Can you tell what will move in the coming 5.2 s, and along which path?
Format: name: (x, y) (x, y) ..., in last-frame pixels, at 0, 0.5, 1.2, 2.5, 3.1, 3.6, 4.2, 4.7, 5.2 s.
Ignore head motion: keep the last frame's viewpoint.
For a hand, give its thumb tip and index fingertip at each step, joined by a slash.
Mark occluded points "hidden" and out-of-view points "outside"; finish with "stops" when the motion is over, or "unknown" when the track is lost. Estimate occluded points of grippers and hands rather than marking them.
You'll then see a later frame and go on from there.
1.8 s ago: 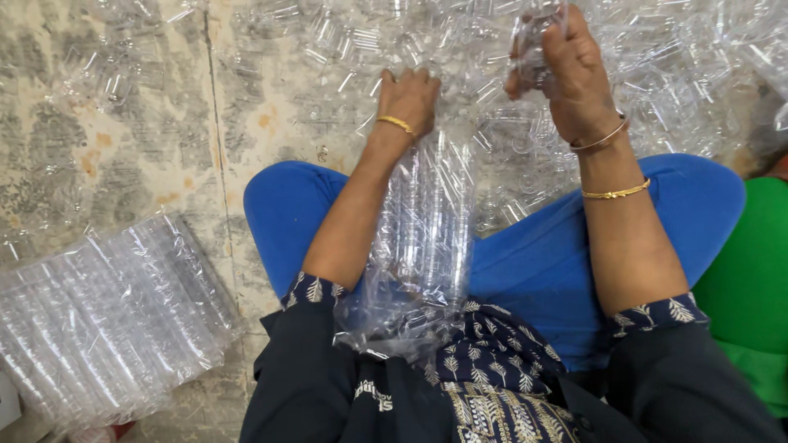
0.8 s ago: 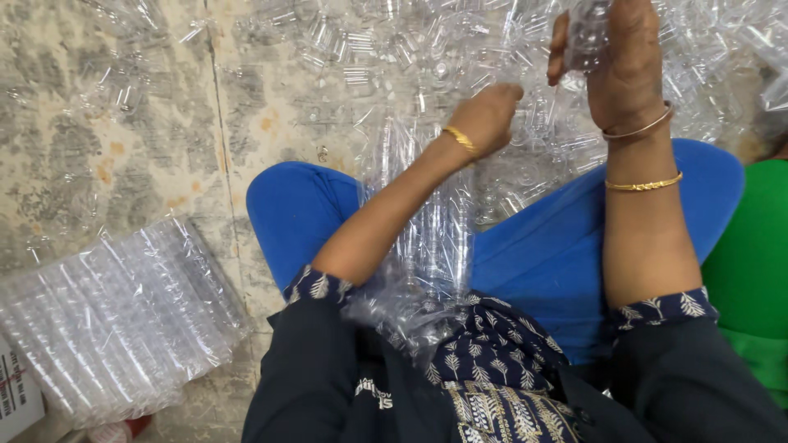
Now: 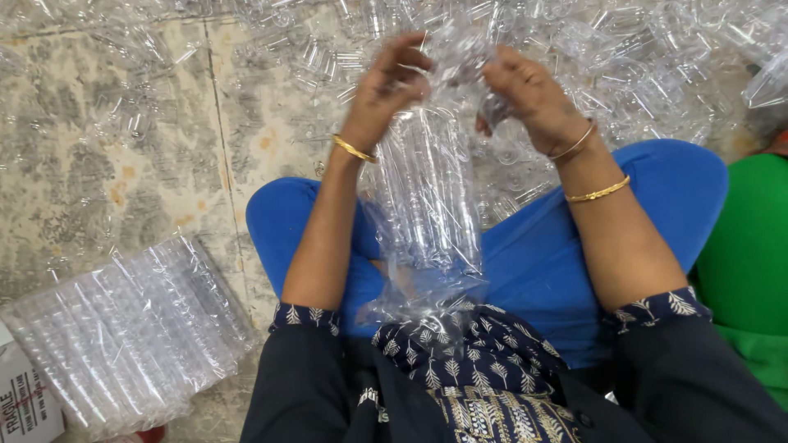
stack of clear plastic cups: (474, 68) (507, 57) (487, 64) (486, 72) (471, 72) (469, 78) (468, 73) (474, 68) (470, 75)
left hand: (417, 92)/(420, 50) (379, 85)/(385, 61) (401, 83)/(409, 59) (406, 93)/(407, 81) (394, 88)/(389, 68) (400, 94)/(400, 89) (393, 99)/(388, 94) (337, 74)/(329, 63) (389, 82)/(360, 40)
right hand: (492, 72)/(469, 74) (527, 30)/(491, 44) (514, 33)/(470, 57) (500, 44)/(466, 69) (479, 59)/(459, 71) (477, 67)/(456, 70) (477, 68)/(457, 68) (505, 48)/(457, 59) (502, 51)/(451, 70)

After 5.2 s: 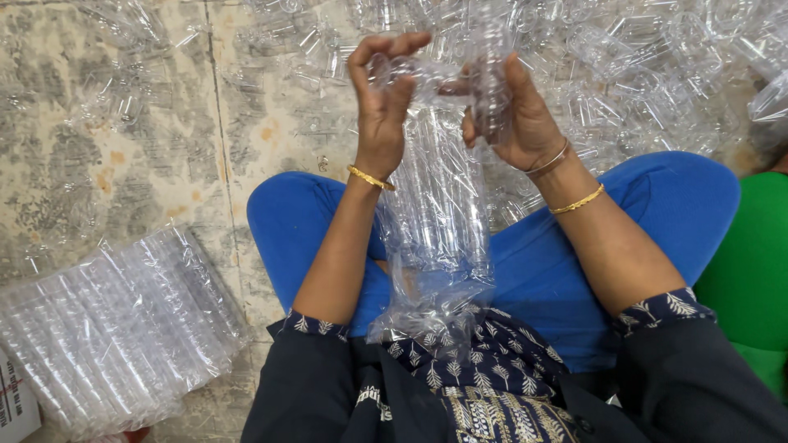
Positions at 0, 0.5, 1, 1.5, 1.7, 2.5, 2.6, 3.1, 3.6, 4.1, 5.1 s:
clear plastic bag of stacked cups: (436, 212) (436, 212) (436, 212) (436, 212) (436, 212) (441, 198) (443, 204) (407, 213) (374, 201) (368, 237) (375, 116)
stack of clear plastic cups: (489, 76) (516, 65) (496, 80) (387, 75) (411, 132) (363, 182) (369, 213) (340, 262) (315, 233) hidden hidden
left hand: (407, 80)/(380, 34) (405, 71)/(397, 62) (391, 52)/(365, 15) (343, 86)/(380, 42) (364, 136)/(354, 71) (352, 264)/(324, 227) (345, 285)/(321, 246) (331, 328)/(303, 297) (294, 317)/(278, 294) (288, 241)/(235, 246) (194, 159)/(178, 152)
right hand: (524, 54)/(469, 70) (557, 34)/(498, 49) (529, 57)/(471, 78) (499, 114)/(453, 119) (476, 170)/(450, 149) (463, 264)/(439, 258) (474, 232)/(441, 227) (370, 286)/(291, 263) (342, 310)/(260, 294) (344, 373)/(270, 396) (467, 50)/(460, 51)

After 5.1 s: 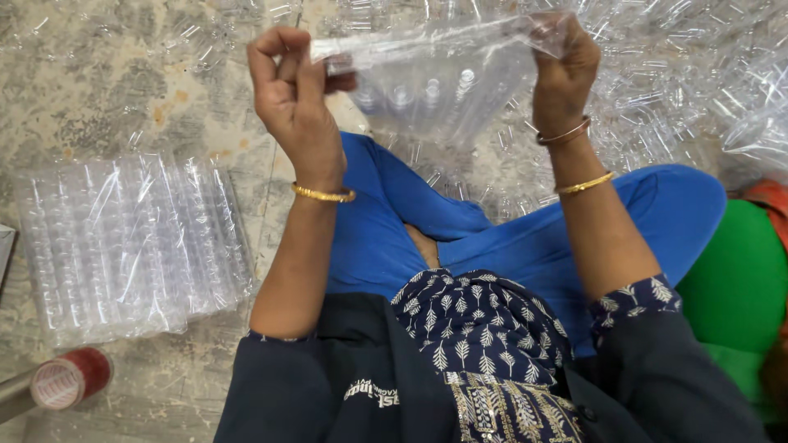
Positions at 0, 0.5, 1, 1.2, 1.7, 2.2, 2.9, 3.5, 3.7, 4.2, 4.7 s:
clear plastic bag of stacked cups: (437, 84) (453, 70) (453, 68) (454, 66) (452, 99) (493, 106) (26, 237) (91, 238) (105, 247) stops
left hand: (311, 53)/(301, 44) (389, 15)/(386, 11) outside/(328, 15) outside/(338, 11) (384, 88)/(384, 98) (465, 121)/(501, 58) outside/(7, 267) (73, 310)/(71, 301) (63, 351)/outside (321, 116)/(301, 98) (452, 193)/(453, 174)
right hand: (528, 34)/(523, 34) outside outside/(617, 21) outside/(597, 14) (504, 83)/(517, 88) (503, 91)/(509, 94) (514, 70)/(515, 74) (540, 63)/(539, 66) (564, 53)/(565, 56) (574, 130)/(631, 102) (502, 106)/(518, 72)

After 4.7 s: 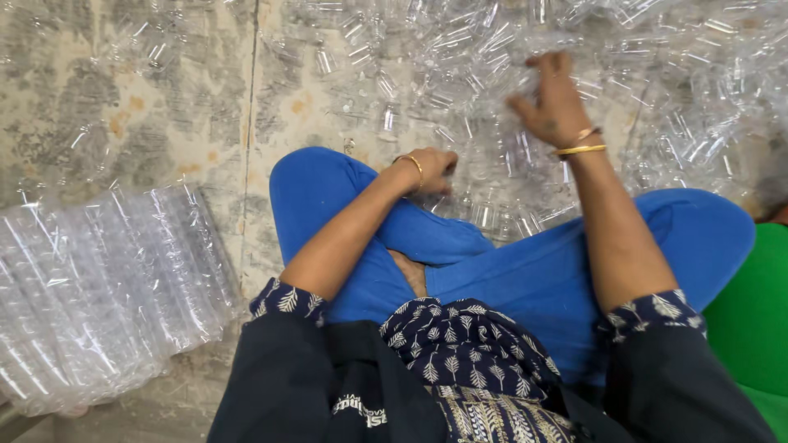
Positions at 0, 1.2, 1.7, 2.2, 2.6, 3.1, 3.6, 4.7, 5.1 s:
stack of clear plastic cups: hidden (563, 123) (614, 95) (533, 100) (555, 107) (602, 102) (604, 97) (589, 113) (559, 124)
left hand: (447, 189)/(450, 166) (469, 106)/(495, 86) (516, 155)/(514, 109) (533, 108)/(523, 67) (550, 118)/(563, 70) (609, 107)/(618, 57) (583, 47)/(584, 28) (512, 150)/(494, 84) (473, 129)/(488, 101)
right hand: (504, 97)/(525, 54) (543, 136)/(560, 110) (611, 92)/(605, 84) (542, 124)/(536, 107) (581, 116)/(539, 92) (644, 96)/(601, 69) (646, 96)/(596, 95) (587, 78)/(590, 91) (552, 86)/(547, 99)

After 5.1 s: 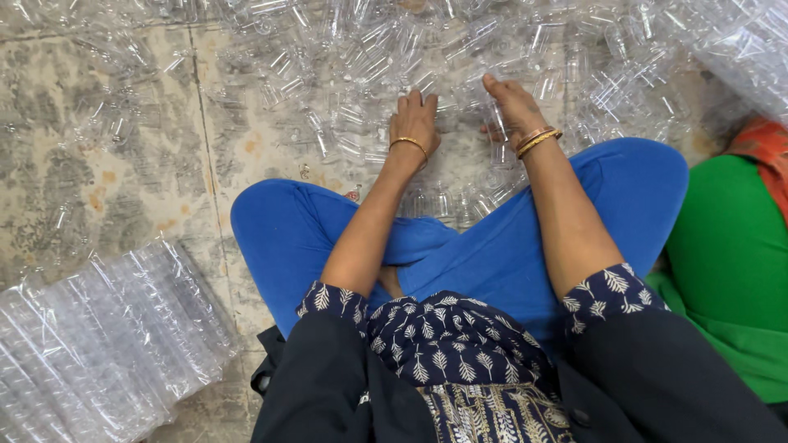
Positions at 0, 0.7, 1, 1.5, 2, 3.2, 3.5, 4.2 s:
stack of clear plastic cups: (502, 105) (557, 51) (552, 50) (504, 64) (400, 74) (389, 170) (348, 156) (295, 149)
left hand: (427, 128)/(434, 99) (511, 134)/(522, 113) (502, 153)/(512, 131) (423, 40)/outside (348, 49)/(362, 12) (382, 227)/(375, 187) (367, 223)/(359, 186) (356, 220)/(345, 186)
right hand: (483, 71)/(487, 84) (610, 29)/(553, 24) (602, 23)/(545, 15) (537, 45)/(482, 54) (468, 117)/(431, 119) unknown

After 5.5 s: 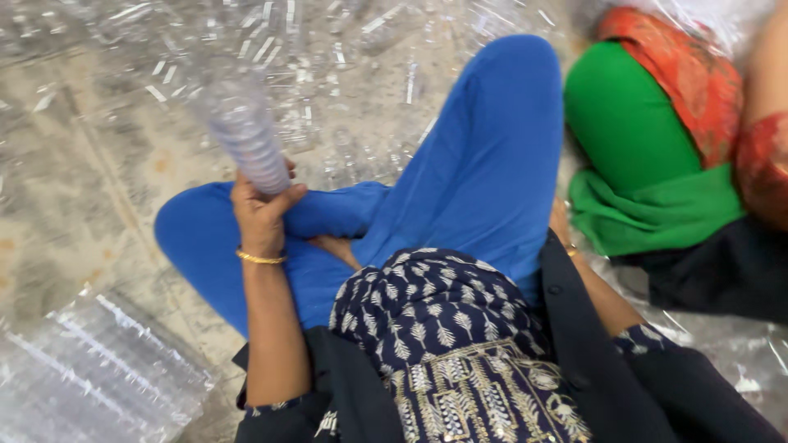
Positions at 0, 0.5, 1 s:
stack of clear plastic cups: (244, 133) (269, 123) (283, 110)
left hand: (303, 191)/(278, 164) (310, 179)/(283, 149) (313, 174)/(285, 145)
right hand: (520, 206)/(520, 190) (547, 195)/(546, 184) unknown

